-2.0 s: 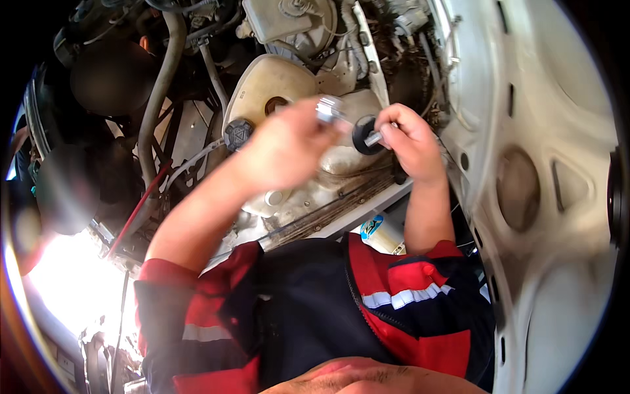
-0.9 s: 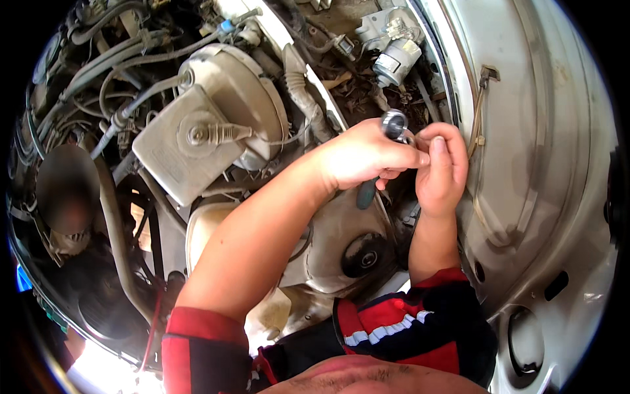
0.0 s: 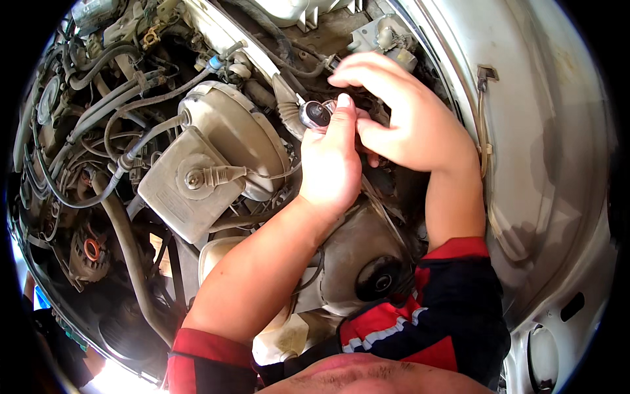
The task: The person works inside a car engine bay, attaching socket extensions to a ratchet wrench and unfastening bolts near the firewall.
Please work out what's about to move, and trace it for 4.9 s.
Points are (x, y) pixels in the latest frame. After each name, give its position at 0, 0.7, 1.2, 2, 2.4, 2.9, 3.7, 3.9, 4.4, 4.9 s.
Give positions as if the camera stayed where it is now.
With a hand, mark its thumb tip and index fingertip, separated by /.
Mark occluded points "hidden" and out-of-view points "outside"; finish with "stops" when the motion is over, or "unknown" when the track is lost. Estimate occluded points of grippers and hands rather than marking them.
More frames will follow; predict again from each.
ratchet wrench with dark green handle: (318, 117) (372, 147) (369, 143) (374, 147) (381, 150) (387, 152) (391, 155) stops
chrome socket extension: (331, 106) (390, 144) (385, 139) (390, 145) (398, 147) (402, 151) (405, 153) stops
left hand: (348, 100)/(370, 118) (404, 149)/(398, 171) (398, 144)/(395, 165) (406, 150)/(392, 170) (411, 156)/(393, 175) (411, 157)/(396, 174) (412, 161)/(395, 178) stops
right hand: (367, 118)/(342, 84) (333, 49)/(339, 33) (330, 42)/(333, 28) (298, 25)/(307, 24) (306, 14)/(313, 16) outside/(319, 1) outside/(316, 5) outside/(321, 1) (322, 9)/(322, 3) (316, 26)/(320, 16)

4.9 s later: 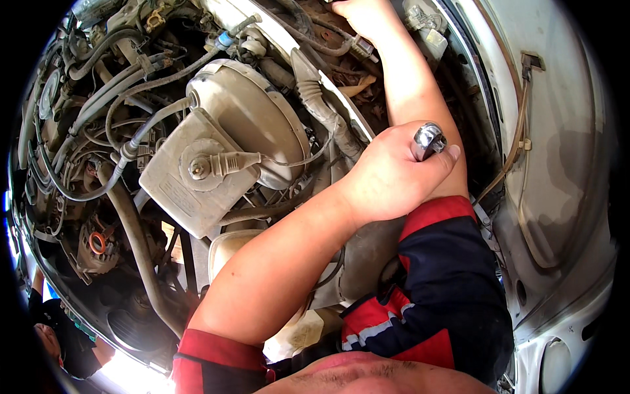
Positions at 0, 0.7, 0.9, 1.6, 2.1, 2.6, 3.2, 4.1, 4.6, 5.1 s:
ratchet wrench with dark green handle: (426, 143) (430, 144) (430, 144) (432, 145) (432, 146) (415, 132) (386, 105) (392, 103) (390, 100) (369, 85)
chrome socket extension: (441, 143) (443, 146) (443, 146) (444, 148) (444, 149) (431, 129) (408, 102) (414, 102) (411, 100) (392, 84)
left hand: (449, 152)/(428, 171) (454, 155)/(429, 171) (452, 153)/(429, 172) (453, 154)/(432, 172) (452, 155)/(431, 172) (447, 136)/(427, 157) (425, 110)/(423, 136) (433, 112)/(420, 137) (430, 108)/(418, 131) (412, 87)/(406, 116)
right hand: (335, 5)/outside outside outside outside outside outside outside outside stops

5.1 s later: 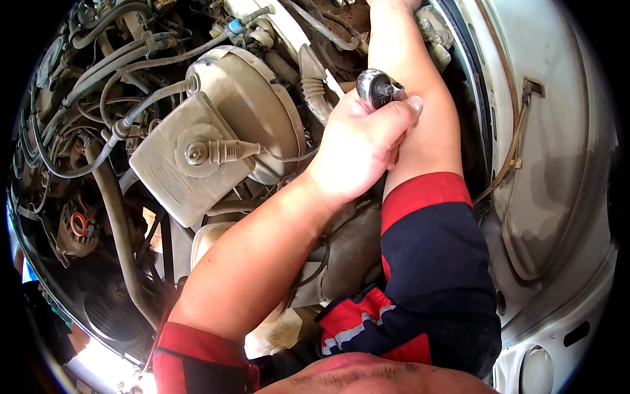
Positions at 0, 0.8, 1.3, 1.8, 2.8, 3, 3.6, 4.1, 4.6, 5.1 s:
ratchet wrench with dark green handle: (375, 91) (388, 101) (399, 115) (408, 133) (408, 131) (394, 120) (364, 123) (363, 119) (362, 110) (367, 91)
chrome socket extension: (398, 93) (410, 104) (418, 115) (427, 138) (427, 135) (416, 121) (352, 77) (357, 79) (371, 85) (386, 85)
small metal bolt: hidden hidden hidden hidden hidden hidden hidden (396, 94) (417, 27) hidden
left hand: (417, 98)/(407, 124) (426, 113)/(416, 129) (433, 128)/(421, 144) (440, 152)/(430, 165) (440, 147)/(422, 165) (432, 132)/(421, 152) (364, 67)/(376, 54) (377, 76)/(396, 71) (394, 85)/(403, 94) (406, 89)/(407, 106)
right hand: outside outside outside (350, 10)/(345, 6) (342, 8)/(343, 10) (340, 4)/(342, 3) (392, 113)/(376, 85) (401, 96)/(394, 80) (402, 32)/(395, 24) outside

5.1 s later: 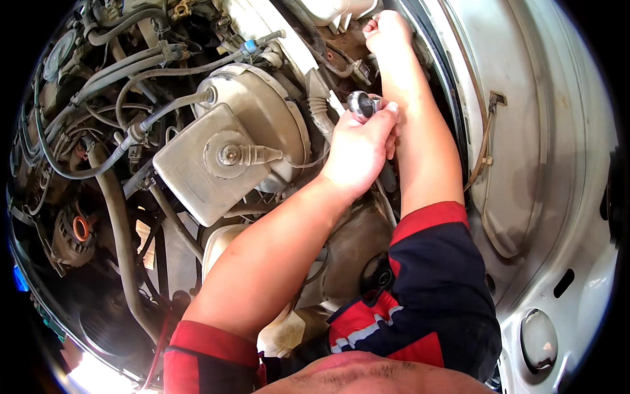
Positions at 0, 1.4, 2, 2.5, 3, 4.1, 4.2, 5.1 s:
ratchet wrench with dark green handle: (362, 108) (368, 99) (366, 97) (365, 98) (384, 106) (383, 103) (386, 104) (406, 125)
chrome socket extension: (378, 103) (378, 94) (377, 92) (377, 94) (394, 103) (392, 98) (395, 101) (415, 124)
left hand: (394, 106)/(395, 120) (395, 98)/(395, 106) (394, 97)/(393, 106) (393, 99)/(392, 110) (402, 105)/(401, 118) (402, 102)/(402, 116) (403, 104)/(402, 117) (426, 129)/(425, 148)
right hand: (377, 15)/(378, 13) (390, 10)/(392, 9) (389, 11)/(393, 10) (386, 10)/(394, 13) (391, 16)/(394, 18) (396, 10)/(402, 9) (396, 12)/(400, 10) (401, 21)/(397, 19)

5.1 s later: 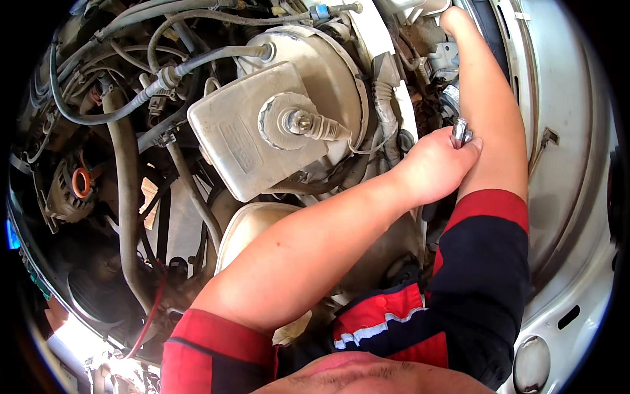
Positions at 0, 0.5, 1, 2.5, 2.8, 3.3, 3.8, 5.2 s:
ratchet wrench with dark green handle: (460, 134) (451, 124) (444, 122) (447, 122) (447, 121) (447, 121) (449, 121) hidden
chrome socket extension: (469, 135) (461, 126) (456, 125) (457, 126) (459, 125) (459, 125) (460, 124) hidden
left hand: (479, 143)/(472, 161) (473, 133)/(469, 149) (467, 132)/(470, 144) (473, 133)/(466, 143) stops

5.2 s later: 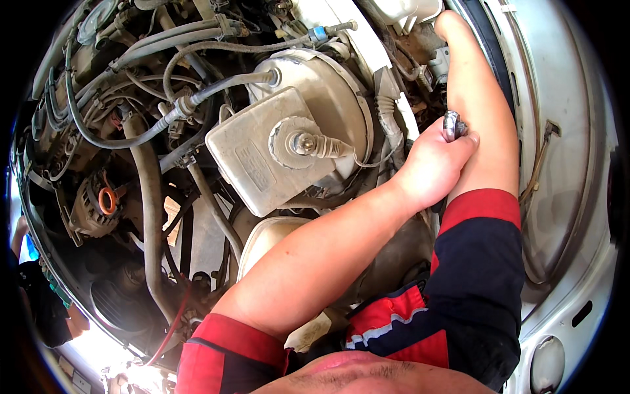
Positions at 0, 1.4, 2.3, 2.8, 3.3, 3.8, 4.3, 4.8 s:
ratchet wrench with dark green handle: hidden (448, 125) (458, 135) stops

